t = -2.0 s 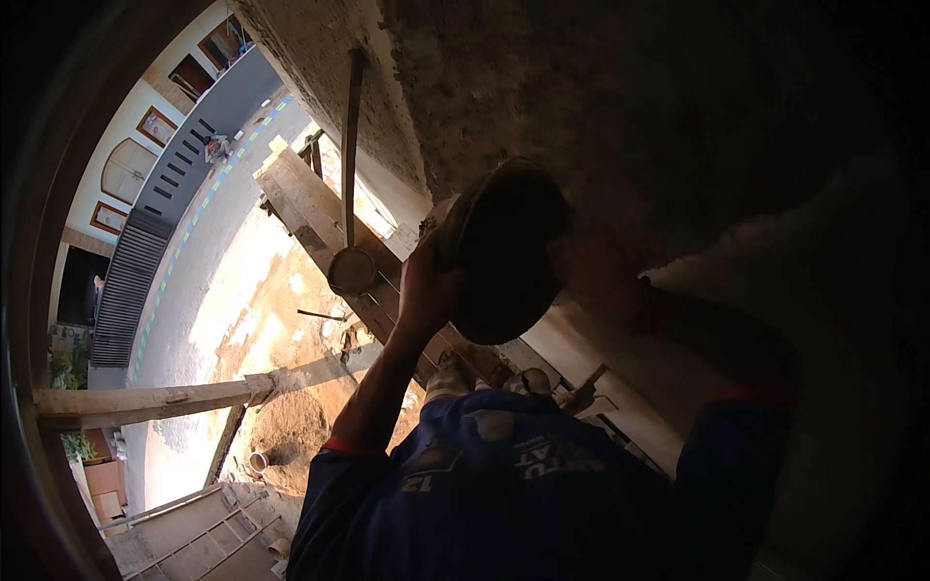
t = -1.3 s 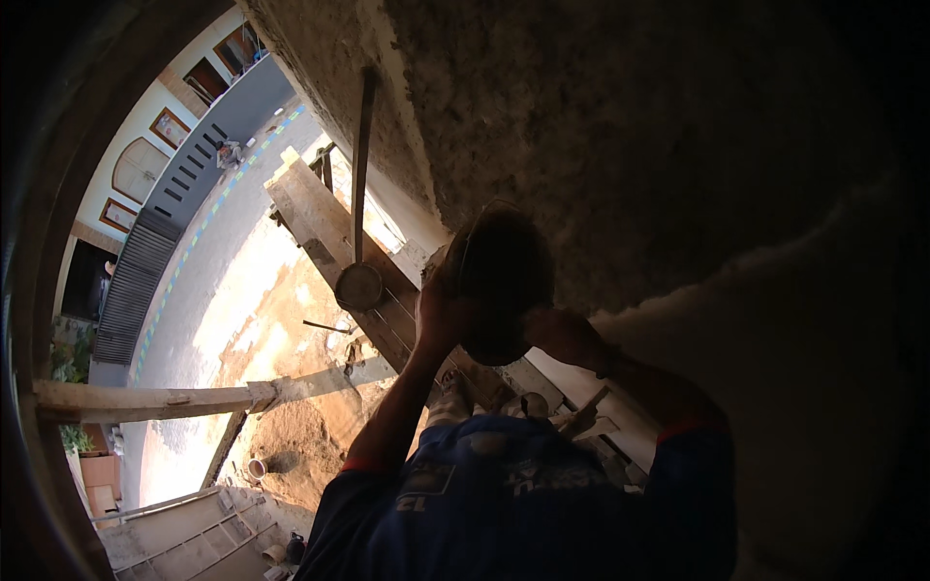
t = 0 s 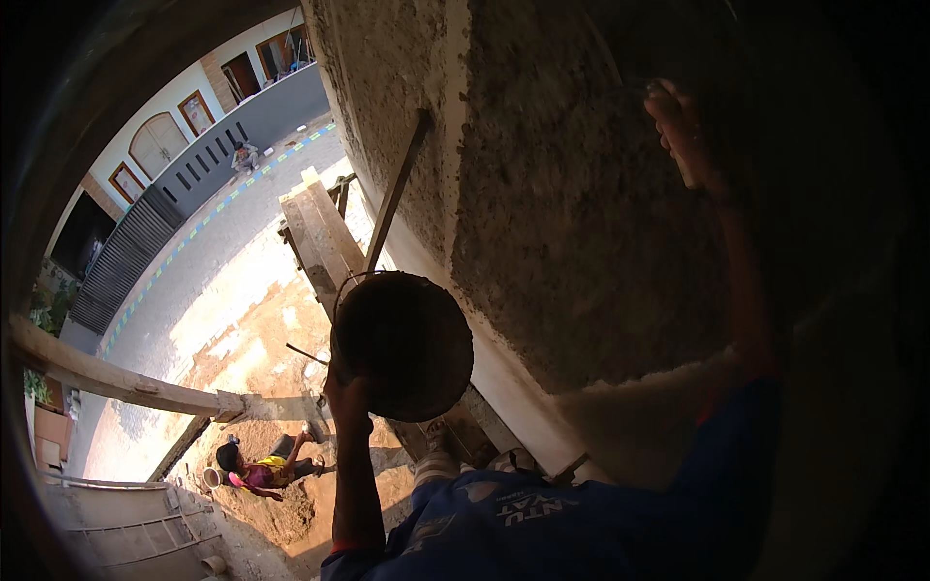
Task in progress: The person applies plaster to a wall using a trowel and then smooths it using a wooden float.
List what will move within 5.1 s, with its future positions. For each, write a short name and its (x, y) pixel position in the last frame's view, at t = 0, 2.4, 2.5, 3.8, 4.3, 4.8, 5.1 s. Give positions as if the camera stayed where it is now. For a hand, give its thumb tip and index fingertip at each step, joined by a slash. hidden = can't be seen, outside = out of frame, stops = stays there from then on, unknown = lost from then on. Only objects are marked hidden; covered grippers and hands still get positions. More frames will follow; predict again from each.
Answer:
dark plaster bucket: (403, 346) (517, 329) (514, 332) (564, 365) (552, 405) (580, 470) (585, 493)
wooden-handled trowel: (635, 84) (536, 371) (533, 374) (582, 395) (577, 445) (572, 482) (590, 513)
left hand: (366, 378)/(352, 345) (467, 359)/(464, 325) (467, 359)/(464, 326) (525, 385)/(520, 358) (525, 386)/(529, 376) (563, 445)/(577, 438) (574, 470)/(587, 461)
right hand: (643, 110)/(643, 101) (550, 381)/(543, 361) (552, 387)/(545, 368) (584, 426)/(588, 408) (526, 433)/(531, 425) (553, 487)/(569, 486) (569, 514)/(587, 514)

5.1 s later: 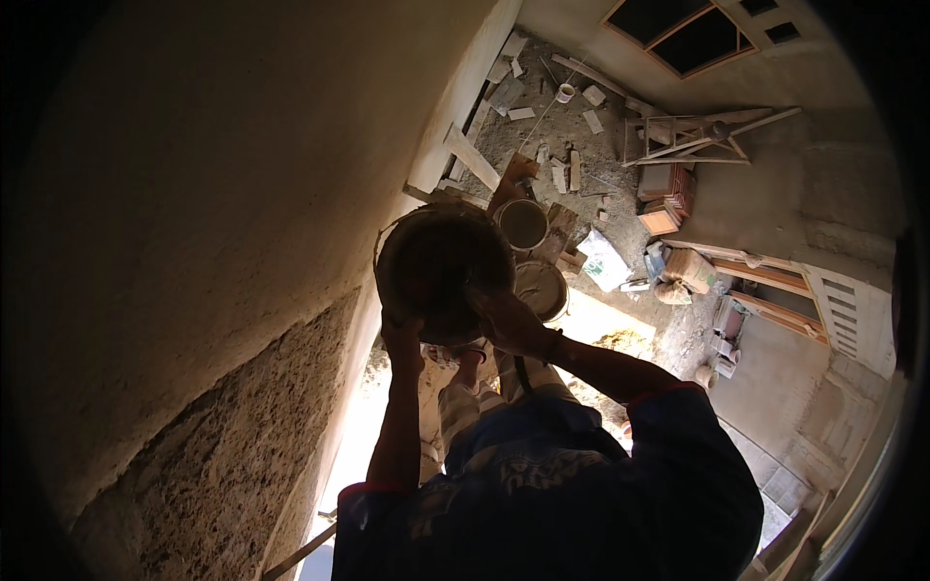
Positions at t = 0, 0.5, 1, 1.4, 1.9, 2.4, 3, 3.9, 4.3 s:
dark plaster bucket: (445, 273) (440, 255) (438, 252) (442, 241) (456, 236) (465, 231) (466, 230) (441, 246) (434, 251)
wooden-handled trowel: (468, 288) (455, 262) (450, 260) (453, 247) (465, 244) (473, 239) (475, 237) (459, 252) (449, 257)
left hand: (421, 320)/(402, 297) (420, 289)/(407, 270) (419, 277)/(409, 261) (425, 265)/(416, 251) (439, 261)/(430, 246) (444, 256)/(436, 240) (449, 255)/(439, 237) (426, 279)/(415, 263) (416, 290)/(402, 273)
right hand: (481, 324)/(472, 296) (538, 254)/(549, 249) (530, 249)/(530, 247) (522, 256)/(527, 246) (536, 251)/(545, 241) (545, 246)/(558, 238) (547, 246)/(563, 238) (519, 248)/(531, 237) (514, 254)/(524, 239)

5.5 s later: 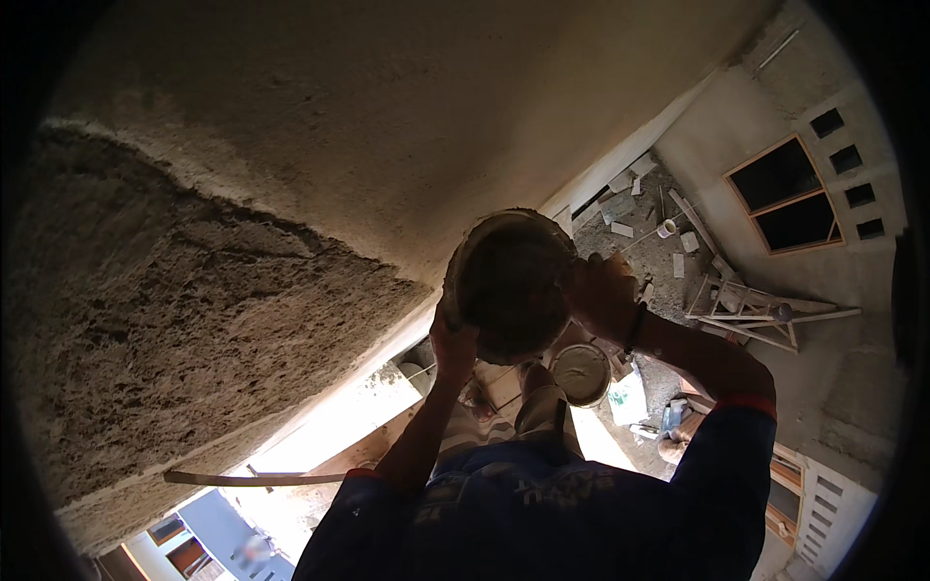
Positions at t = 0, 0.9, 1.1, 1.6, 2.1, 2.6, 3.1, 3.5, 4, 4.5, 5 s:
dark plaster bucket: (510, 285) (434, 326) (401, 326) (372, 357) (346, 366) (339, 378) (331, 386) (357, 362) (473, 295) (542, 306) (545, 325)
wooden-handled trowel: (554, 285) (473, 335) (453, 308) (422, 336) (376, 323) (386, 355) (369, 393) (379, 349) (515, 304) (604, 387) (576, 402)
left hand: (469, 327)/(458, 297) (428, 392)/(401, 366) (396, 398)/(364, 375) (369, 420)/(338, 395) (353, 425)/(323, 405) (340, 437)/(318, 415) (337, 440)/(311, 420) (348, 411)/(326, 394) (435, 341)/(419, 311) (506, 317)/(506, 292) (519, 325)/(521, 304)
right hand: (566, 296)/(564, 281) (487, 345)/(492, 343) (480, 316)/(461, 308) (453, 336)/(443, 329) (419, 331)/(414, 320) (412, 353)/(406, 346) (403, 390)/(399, 384) (401, 357)/(401, 351) (535, 335)/(533, 325) (600, 406)/(604, 404) (571, 411)/(571, 410)

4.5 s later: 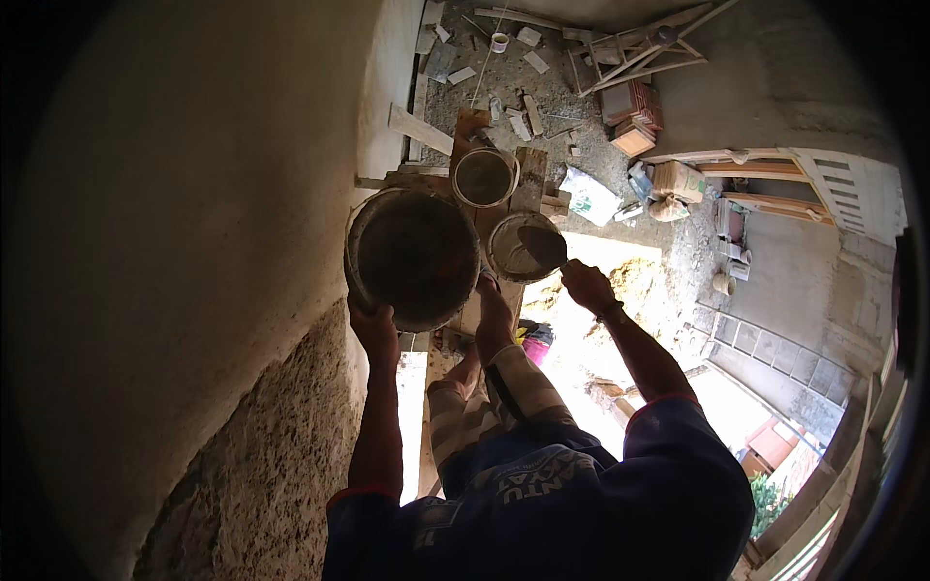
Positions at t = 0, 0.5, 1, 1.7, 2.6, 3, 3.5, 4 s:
dark plaster bucket: (413, 259) (445, 249) (452, 255) (465, 253) (422, 267) (371, 308) (339, 344) (332, 443)
wooden-handled trowel: (552, 256) (544, 271) (527, 268) (540, 271) (467, 276) (410, 258) (401, 316) hidden
left hand: (388, 306)/(368, 282) (420, 276)/(406, 255) (427, 280)/(416, 262) (440, 282)/(430, 259) (397, 314)/(360, 293) (366, 356)/(322, 346) (348, 378)/(313, 378) (362, 468)/(337, 463)
right hand: (564, 278)/(566, 272) (547, 284)/(546, 281) (524, 275)/(524, 275) (552, 294)/(548, 290) (495, 293)/(485, 281) (426, 252)/(414, 243) (429, 307)/(406, 312) (356, 363)/(348, 356)

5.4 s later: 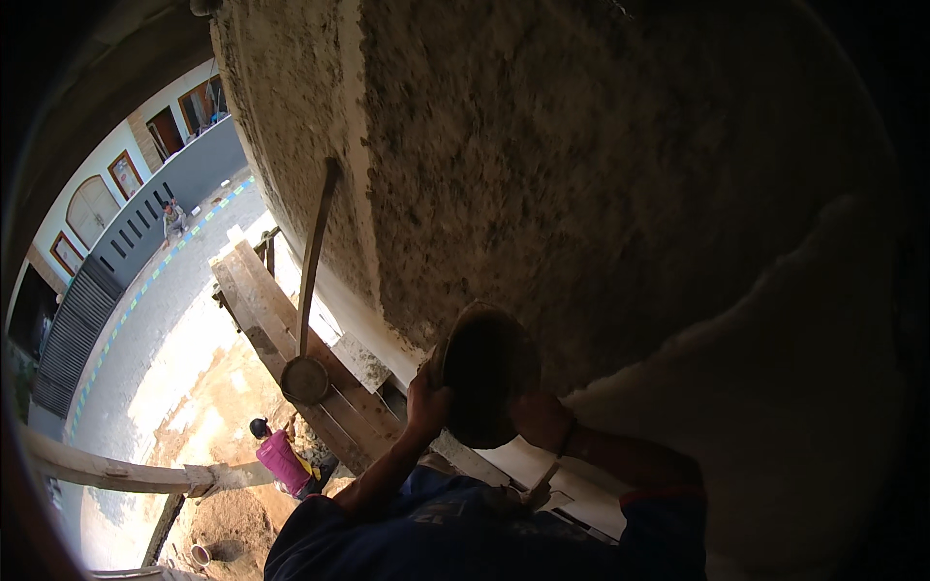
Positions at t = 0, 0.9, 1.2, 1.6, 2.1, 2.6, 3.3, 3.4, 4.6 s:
dark plaster bucket: (487, 375) (477, 380) (485, 383) (501, 398) (485, 378) (404, 385) (463, 386) (466, 384) (380, 323)
wooden-handled trowel: (507, 399) (512, 390) (518, 369) (510, 417) (523, 395) (472, 406) hidden hidden (440, 316)
left hand: (449, 390)/(441, 359) (439, 401)/(436, 374) (452, 408)/(444, 376) (470, 413)/(460, 381) (448, 408)/(435, 379) (374, 430)/(357, 401) (429, 414)/(417, 376) (434, 412)/(422, 373) (331, 373)/(315, 333)
right hand: (519, 414)/(521, 410) (523, 402)/(527, 405) (533, 377)/(534, 378) (518, 425)/(517, 423) (530, 414)/(524, 410) (545, 404)/(526, 373) (539, 389)/(528, 373) (534, 387)/(525, 372) (528, 340)/(511, 298)

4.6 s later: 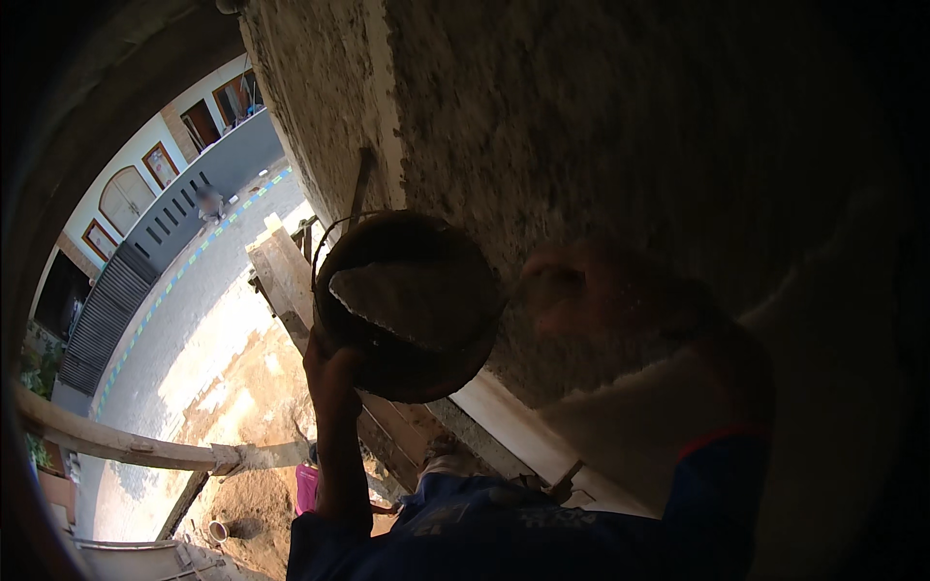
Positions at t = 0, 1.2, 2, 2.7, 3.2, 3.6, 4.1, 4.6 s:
dark plaster bucket: (408, 305) (466, 356) (391, 361) (395, 359) (413, 318) (422, 314) (365, 296) (355, 309)
wooden-handled trowel: (462, 299) (511, 358) (426, 364) (501, 299) (456, 307) (450, 353) (403, 301) (509, 114)
left hand: (357, 351)/(344, 312) (438, 383)/(430, 336) (369, 396)/(356, 379) (371, 388)/(358, 366) (385, 343)/(374, 301) (389, 333)/(379, 296) (331, 333)/(320, 309) (321, 344)/(311, 321)
right hand: (548, 327)/(535, 285) (520, 371)/(519, 362) (472, 379)/(465, 353) (518, 309)/(515, 286) (476, 324)/(476, 316) (449, 359)/(442, 350) (457, 321)/(451, 292) (518, 139)/(526, 121)

